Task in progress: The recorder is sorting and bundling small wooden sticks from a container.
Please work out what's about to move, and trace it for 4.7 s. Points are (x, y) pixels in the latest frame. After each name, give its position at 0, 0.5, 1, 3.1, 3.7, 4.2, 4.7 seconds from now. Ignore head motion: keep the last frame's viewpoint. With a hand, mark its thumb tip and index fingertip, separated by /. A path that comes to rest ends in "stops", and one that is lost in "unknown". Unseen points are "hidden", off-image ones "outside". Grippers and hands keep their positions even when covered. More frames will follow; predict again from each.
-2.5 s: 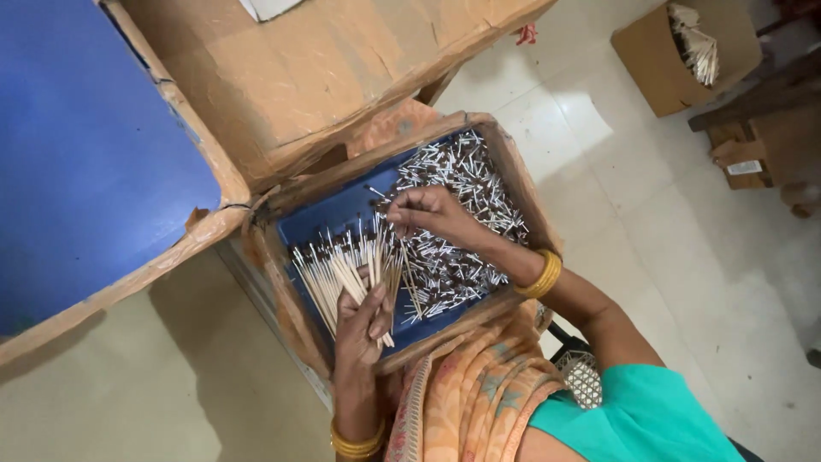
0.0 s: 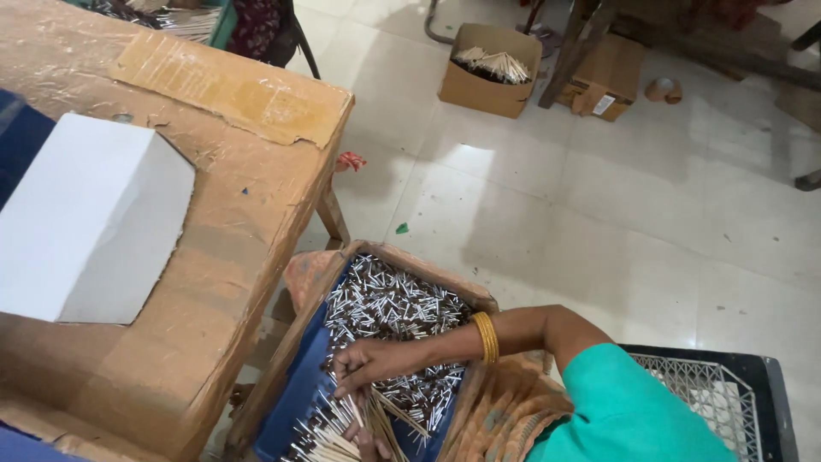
right hand: (340, 391)/(345, 391) (341, 342)/(337, 333) (354, 338)/(360, 331) (326, 365)/(329, 354) (339, 341)/(331, 335) (343, 361)/(344, 365) (345, 364)/(349, 365)

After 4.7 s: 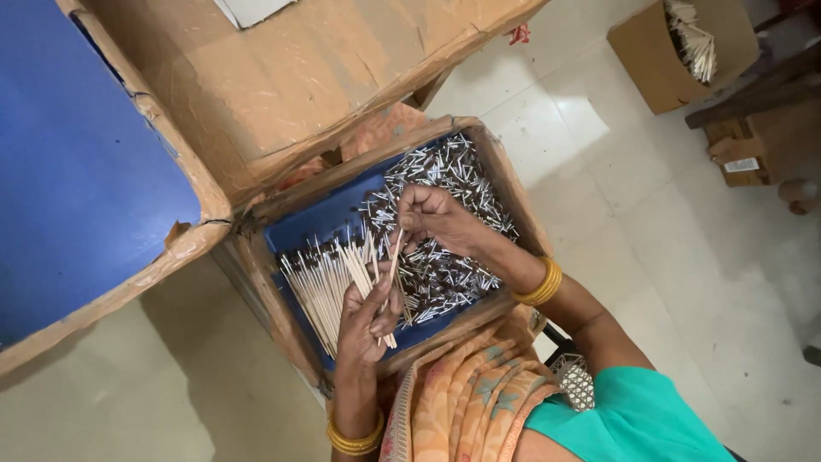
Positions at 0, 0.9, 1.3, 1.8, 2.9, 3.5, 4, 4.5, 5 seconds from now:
few wooden sticks: (368, 290) (337, 301) (364, 288) (372, 284) hidden hidden (340, 277) (323, 282) (352, 294)
left hand: (382, 282)/(390, 267) (350, 310)/(351, 293) (379, 279)/(385, 261) (386, 273)/(397, 259) unknown
right hand: (404, 215)/(404, 219) (384, 196)/(378, 188) (394, 196)/(395, 187) (406, 209)/(404, 214) (373, 204)/(372, 197) (380, 227)/(373, 231) (367, 235)/(368, 242) (376, 195)/(373, 181) (378, 234)/(377, 233)

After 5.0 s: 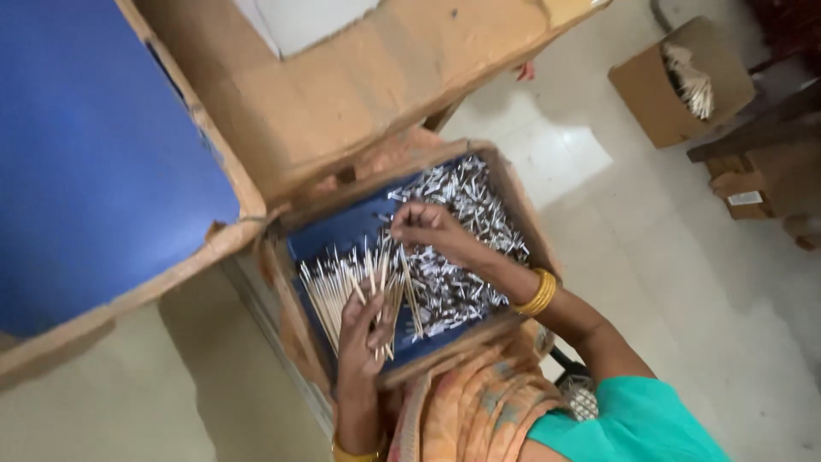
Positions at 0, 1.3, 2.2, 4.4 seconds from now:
few wooden sticks: (369, 293) (350, 312) (370, 306) (337, 278)
left hand: (379, 298)/(379, 279) (356, 326)/(361, 312) (389, 294)/(393, 282) (331, 295)/(336, 283)
right hand: (397, 235)/(396, 234) (385, 221)/(376, 212) (398, 245)/(402, 247) (376, 244)/(373, 247)

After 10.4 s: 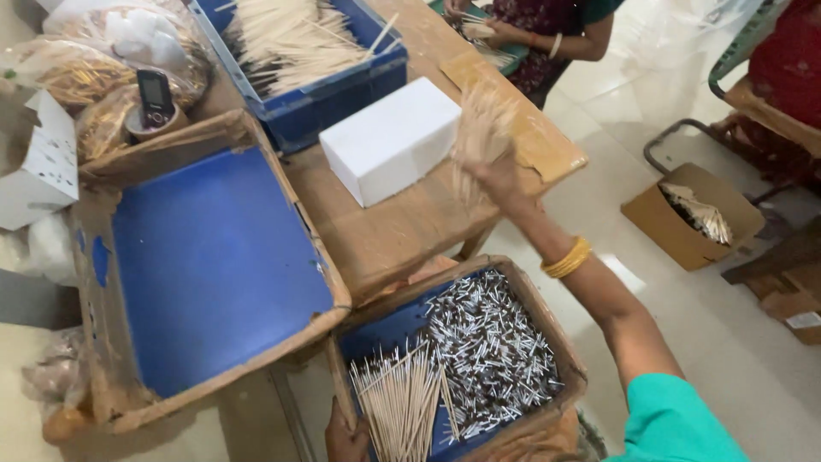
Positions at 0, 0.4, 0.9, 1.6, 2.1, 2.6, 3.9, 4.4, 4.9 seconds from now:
large bundle of wooden sticks: (480, 141) (453, 157) (468, 219) (472, 259) (463, 435) outside (452, 427) stops
left hand: (361, 416)/(342, 392) (372, 427)/(353, 404) (386, 423)/(358, 408) (456, 420)/(439, 401) (479, 443)/(479, 402) outside/(513, 443) (474, 431)/(460, 406) stops
right hand: (456, 153)/(464, 133) (444, 187)/(455, 165) (456, 210)/(463, 205) (468, 294)/(452, 278) outside (459, 390)/(439, 399) (469, 414)/(463, 401) stops

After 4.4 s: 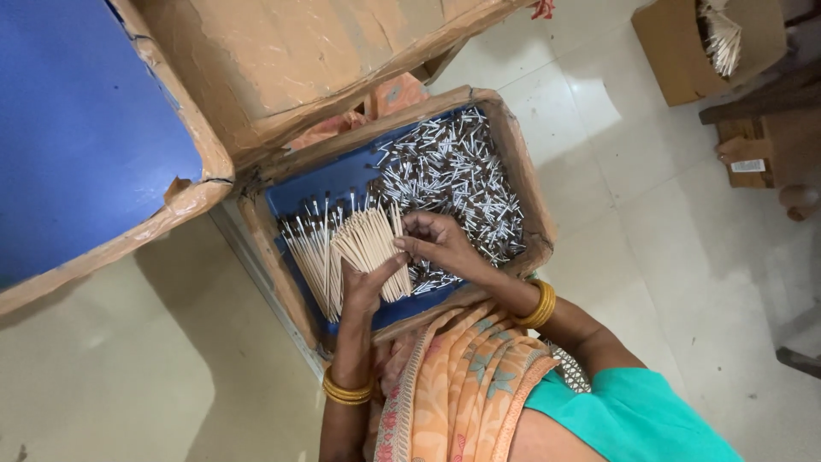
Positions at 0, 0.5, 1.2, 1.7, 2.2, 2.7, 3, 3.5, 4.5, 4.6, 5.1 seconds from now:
small bunch of wooden sticks: hidden (422, 225) (434, 235) (435, 274) (436, 272) (430, 236) (430, 238) (428, 238) (445, 253) (426, 232) (426, 233)
right hand: (401, 242)/(398, 237) (399, 243)/(395, 234) (409, 240)/(403, 236) (430, 282)/(398, 267) (429, 286)/(403, 269) (403, 250)/(401, 239) (416, 224)/(411, 232) (415, 224)/(414, 228) (413, 260)/(418, 251) (412, 239)/(417, 238) (409, 240)/(408, 246)

